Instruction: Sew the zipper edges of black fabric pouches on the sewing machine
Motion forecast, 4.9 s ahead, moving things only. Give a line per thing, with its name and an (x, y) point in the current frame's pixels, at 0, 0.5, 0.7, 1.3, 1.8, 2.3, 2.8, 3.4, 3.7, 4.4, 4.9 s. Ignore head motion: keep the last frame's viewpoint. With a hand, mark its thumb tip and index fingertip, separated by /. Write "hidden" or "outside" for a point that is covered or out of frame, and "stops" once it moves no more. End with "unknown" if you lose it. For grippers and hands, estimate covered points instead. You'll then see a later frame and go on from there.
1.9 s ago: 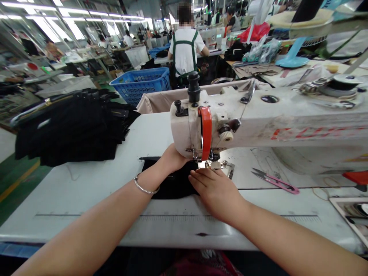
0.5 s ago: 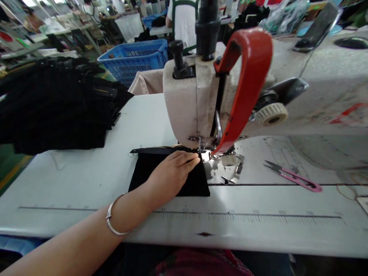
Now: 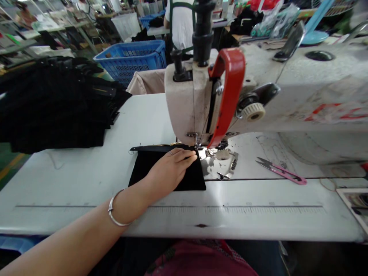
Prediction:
black zippered fabric pouch: (166, 169) (165, 168) (166, 168) (166, 167) (166, 168) (168, 165) (167, 165) (164, 152) (167, 153) (164, 146) (161, 138)
metal swing-away seam guide: (232, 163) (232, 163) (232, 163) (232, 163) (232, 163) (215, 157) (219, 156) stops
left hand: (186, 165)/(198, 158) (187, 164)/(198, 157) (187, 165)/(198, 158) (185, 165)/(199, 157) (185, 166)/(198, 159) (195, 190)/(197, 163) (188, 178)/(202, 167) (192, 169)/(200, 161) (191, 175)/(199, 172) (191, 164)/(198, 164) (189, 152)/(195, 152)

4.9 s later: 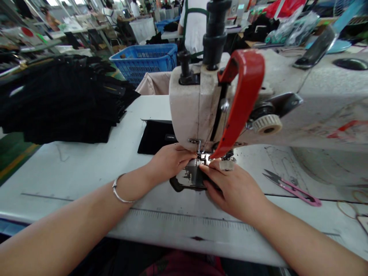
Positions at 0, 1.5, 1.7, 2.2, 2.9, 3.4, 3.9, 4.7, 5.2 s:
black zippered fabric pouch: (164, 140) (178, 188) (176, 196) stops
left hand: (191, 157)/(197, 157) (201, 236)/(205, 201) (187, 258)/(201, 249) (154, 225)/(166, 223) (188, 244)/(198, 245) (179, 254)/(197, 249) (186, 255)/(195, 253) (180, 254)/(195, 248) (192, 246)/(200, 236)
right hand: (209, 182)/(201, 170) (217, 203)/(208, 203) (215, 252)/(210, 249) (184, 223)/(197, 195) (211, 262)/(204, 253) (208, 263)/(202, 259) (209, 264)/(204, 259) (210, 269)/(204, 259) (212, 271)/(200, 259)

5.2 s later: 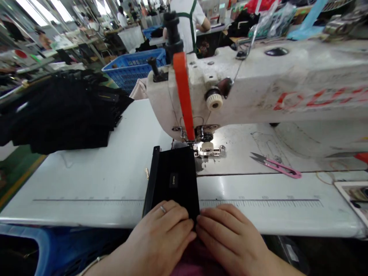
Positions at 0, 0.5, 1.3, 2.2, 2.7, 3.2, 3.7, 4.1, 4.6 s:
black zippered fabric pouch: (173, 184) (173, 170) (169, 146) (164, 133) (155, 165) (161, 178) (159, 161) (159, 152) (158, 143)
left hand: (189, 224)/(197, 217) (189, 213)/(198, 202) (186, 174)/(193, 170) (184, 150)/(191, 147) (182, 163)/(191, 155) (198, 201)/(200, 178) (190, 178)/(194, 164) (189, 167)/(193, 155) (183, 163)/(189, 158)
right hand: (207, 239)/(197, 234) (203, 212)/(194, 212) (198, 181)/(192, 175) (198, 171)/(193, 166) (201, 172)/(194, 169) (207, 174)/(196, 176) (209, 169)/(195, 162) (208, 167)/(196, 158) (205, 160)/(210, 163)

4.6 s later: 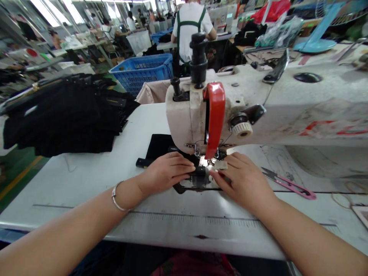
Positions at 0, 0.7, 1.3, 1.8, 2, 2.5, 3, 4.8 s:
black zippered fabric pouch: (164, 152) (167, 157) (164, 160) (163, 152) (163, 152) (163, 151) (159, 154) hidden
metal swing-away seam guide: (219, 165) (221, 166) hidden hidden hidden hidden hidden (232, 171)
left hand: (189, 174)/(196, 169) (196, 176)/(198, 171) (196, 177)/(201, 175) (196, 167)/(200, 167) (196, 167)/(200, 167) (194, 165)/(199, 165) (191, 166)/(197, 166) unknown
right hand: (212, 173)/(217, 176) (211, 177)/(210, 176) (208, 177)/(203, 175) (210, 170)/(203, 167) (210, 170)/(203, 168) (209, 169)/(203, 168) (203, 169)/(199, 169) outside

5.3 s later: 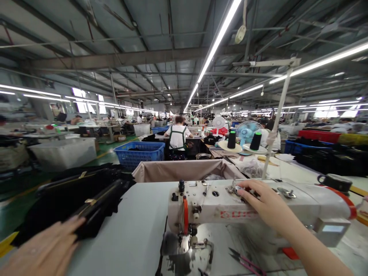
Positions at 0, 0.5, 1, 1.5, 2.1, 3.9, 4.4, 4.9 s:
right hand: (240, 191)/(239, 189) (232, 193)/(230, 187) outside outside outside unknown

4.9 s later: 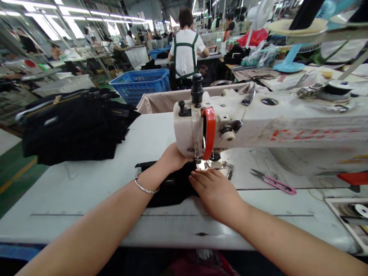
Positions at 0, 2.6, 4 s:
black zippered fabric pouch: (170, 186) (170, 179) (171, 179)
left hand: (193, 157)/(195, 153) (189, 174)/(198, 170) (188, 174)/(198, 171)
right hand: (197, 189)/(189, 178) (218, 180)/(212, 177) (220, 155)/(222, 155)

